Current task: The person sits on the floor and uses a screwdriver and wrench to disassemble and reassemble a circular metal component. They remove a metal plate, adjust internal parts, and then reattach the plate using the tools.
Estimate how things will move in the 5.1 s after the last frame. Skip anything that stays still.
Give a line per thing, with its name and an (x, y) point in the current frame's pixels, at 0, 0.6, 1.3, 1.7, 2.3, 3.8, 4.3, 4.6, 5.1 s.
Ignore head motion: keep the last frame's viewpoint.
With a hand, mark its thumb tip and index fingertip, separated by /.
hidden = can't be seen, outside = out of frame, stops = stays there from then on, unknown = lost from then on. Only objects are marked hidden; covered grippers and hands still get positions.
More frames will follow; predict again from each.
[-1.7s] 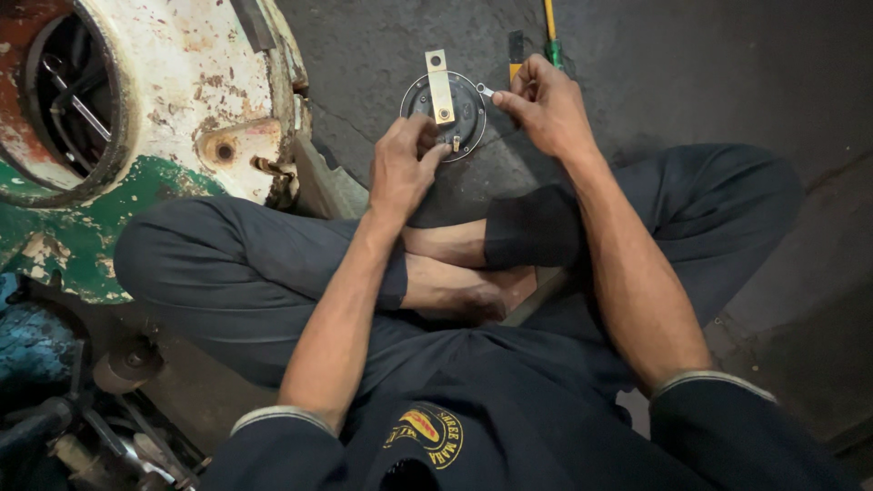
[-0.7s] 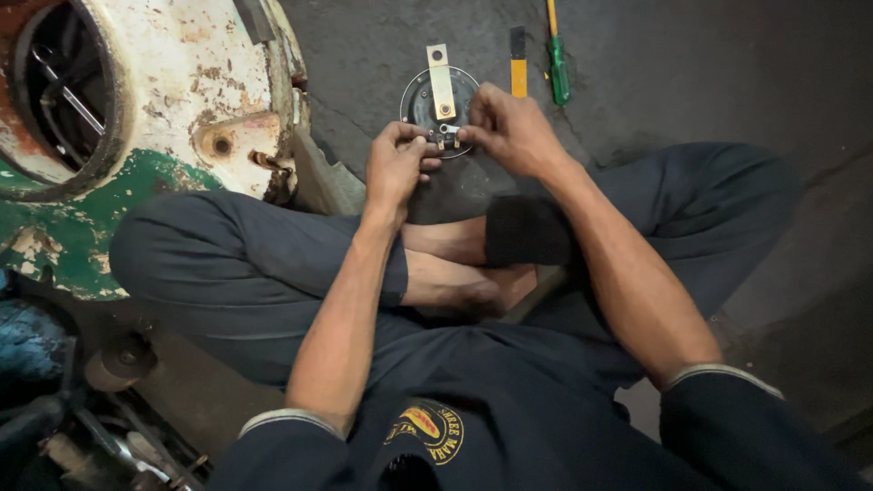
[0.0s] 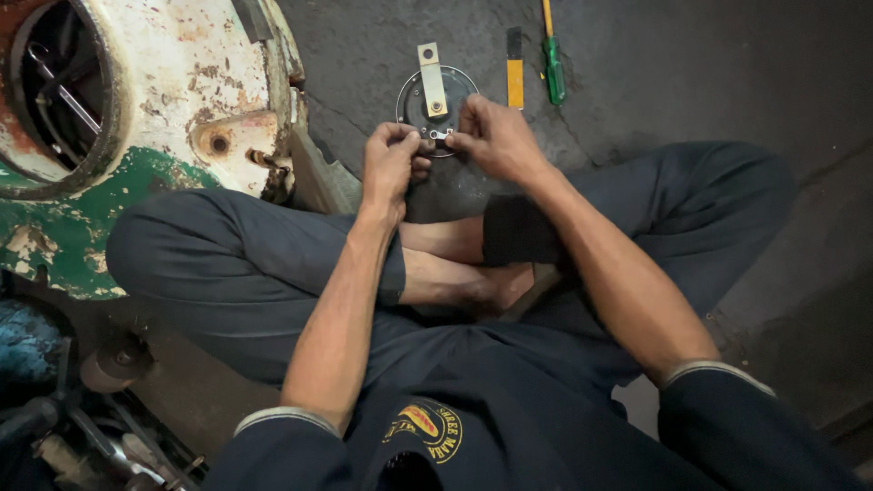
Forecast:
round black horn with metal bracket: (438, 109) (438, 105) (432, 101) (436, 106) (432, 109) (440, 87) (431, 82) (442, 82) (408, 101)
small silver wrench: (449, 136) (449, 136) (425, 163) (418, 157) (419, 154) (438, 104) (454, 109) (463, 111) (442, 91)
left hand: (416, 132)/(416, 134) (426, 128)/(423, 131) (431, 125)/(417, 132) (404, 118)/(403, 129) (442, 40)/(455, 20) (463, 119)/(393, 81) (381, 89)/(374, 77) (432, 34)/(449, 37) (425, 150)/(416, 151)
right hand: (448, 141)/(472, 133) (450, 138)/(474, 136) (428, 211)/(413, 186) (415, 205)/(403, 196) (402, 199)/(394, 185) (457, 114)/(462, 103) (474, 107)/(476, 109) (484, 111)/(489, 114) (459, 102)/(463, 111)

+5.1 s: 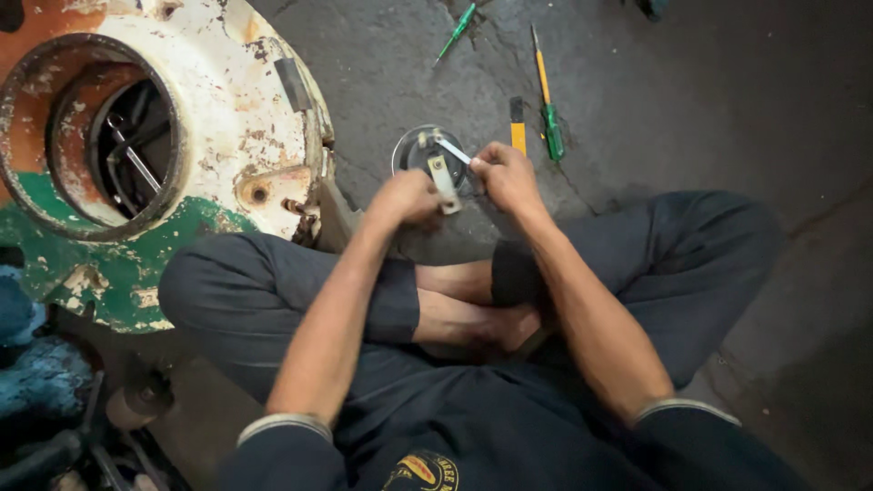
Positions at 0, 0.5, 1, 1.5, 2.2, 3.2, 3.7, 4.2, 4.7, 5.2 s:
round black horn with metal bracket: (430, 162) (427, 180) (431, 185) (446, 204) (475, 171) (475, 180) (480, 177) (477, 170) (473, 174) (453, 173)
small silver wrench: (460, 154) (423, 191) (443, 209) (454, 185) (508, 186) (484, 183) (487, 186) (492, 193) (493, 193) (505, 167)
left hand: (443, 202)/(435, 204) (384, 185)/(384, 181) (436, 159)/(438, 154) (413, 230)/(418, 220) (476, 177)/(476, 169) (549, 207)/(543, 175) (486, 128)/(508, 112) (461, 127)/(470, 118) (455, 160)/(477, 136) (446, 202)/(418, 194)
right hand: (474, 163)/(477, 170) (439, 193)/(449, 192) (460, 212)/(472, 212) (471, 184)/(483, 190) (520, 178)/(534, 180) (500, 173)/(511, 172) (506, 177)/(519, 182) (509, 183)/(521, 185) (509, 185)/(521, 188) (522, 164)/(529, 171)

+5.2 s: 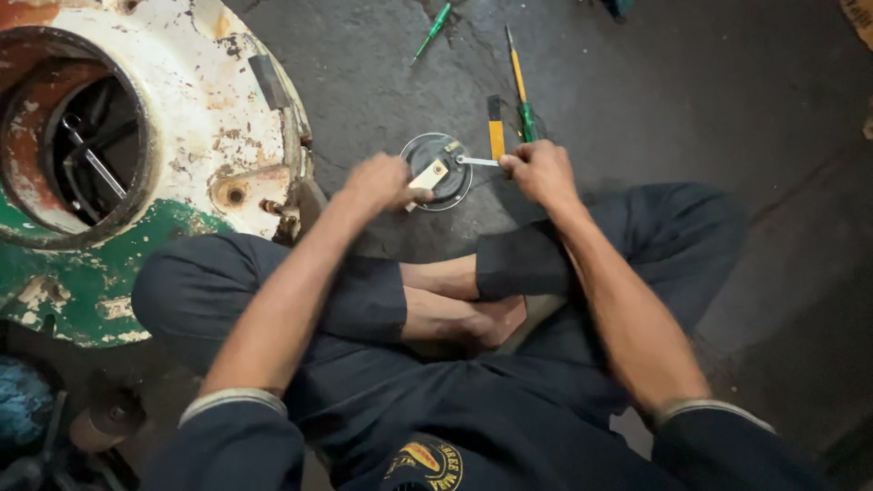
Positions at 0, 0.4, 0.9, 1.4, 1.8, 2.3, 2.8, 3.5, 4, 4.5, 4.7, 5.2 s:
round black horn with metal bracket: (435, 170) (437, 182) (430, 184) (434, 184) (432, 176) (438, 177) (434, 176) (439, 170) (428, 180) (414, 186) (416, 184) (429, 181)
small silver wrench: (486, 162) (444, 162) (446, 159) (446, 162) (450, 156) (446, 162) (441, 167) (436, 173) (439, 175) (445, 169) (459, 174) (482, 180)
left hand: (429, 199)/(401, 192) (492, 243)/(485, 243) (411, 191)/(402, 152) (412, 172)/(407, 160) (424, 200)/(403, 132) (453, 204)/(411, 153) (452, 198)/(408, 152) (450, 189)/(410, 150) (411, 171)/(369, 127) (381, 152)/(377, 127) (407, 164)/(393, 141) (448, 224)/(423, 144)
right hand: (503, 159)/(511, 166) (463, 160)/(471, 161) (463, 159)/(474, 162) (459, 162)/(472, 168) (464, 158)/(475, 165) (460, 161)/(472, 174) (454, 167)/(466, 178) (447, 181)/(456, 193) (451, 186)/(451, 209) (456, 185)/(448, 188) (477, 179)/(470, 187) (496, 175)/(500, 178)

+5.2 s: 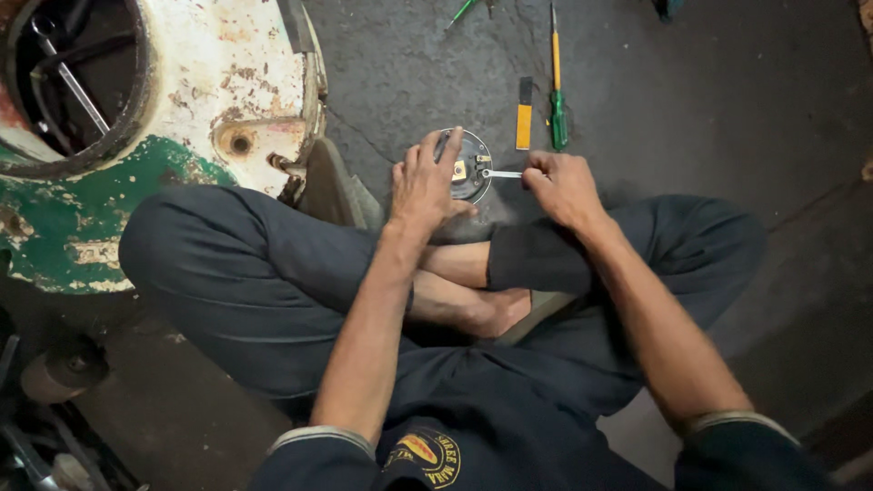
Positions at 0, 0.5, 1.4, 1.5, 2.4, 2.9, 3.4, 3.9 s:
small silver wrench: (511, 175) (507, 178) (510, 180) (510, 181) (510, 177) (509, 176) (510, 173) (521, 149)
left hand: (469, 215)/(458, 127) (466, 217)/(469, 138) (469, 216)/(470, 143) (470, 216)/(471, 142) (477, 210)/(460, 141) stops
right hand: (529, 172)/(530, 175) (523, 176)/(528, 174) (504, 186)/(540, 179) (504, 186)/(540, 181) (501, 181)/(537, 176) (500, 179)/(538, 178) (502, 179)/(539, 178) (533, 146)/(534, 162)

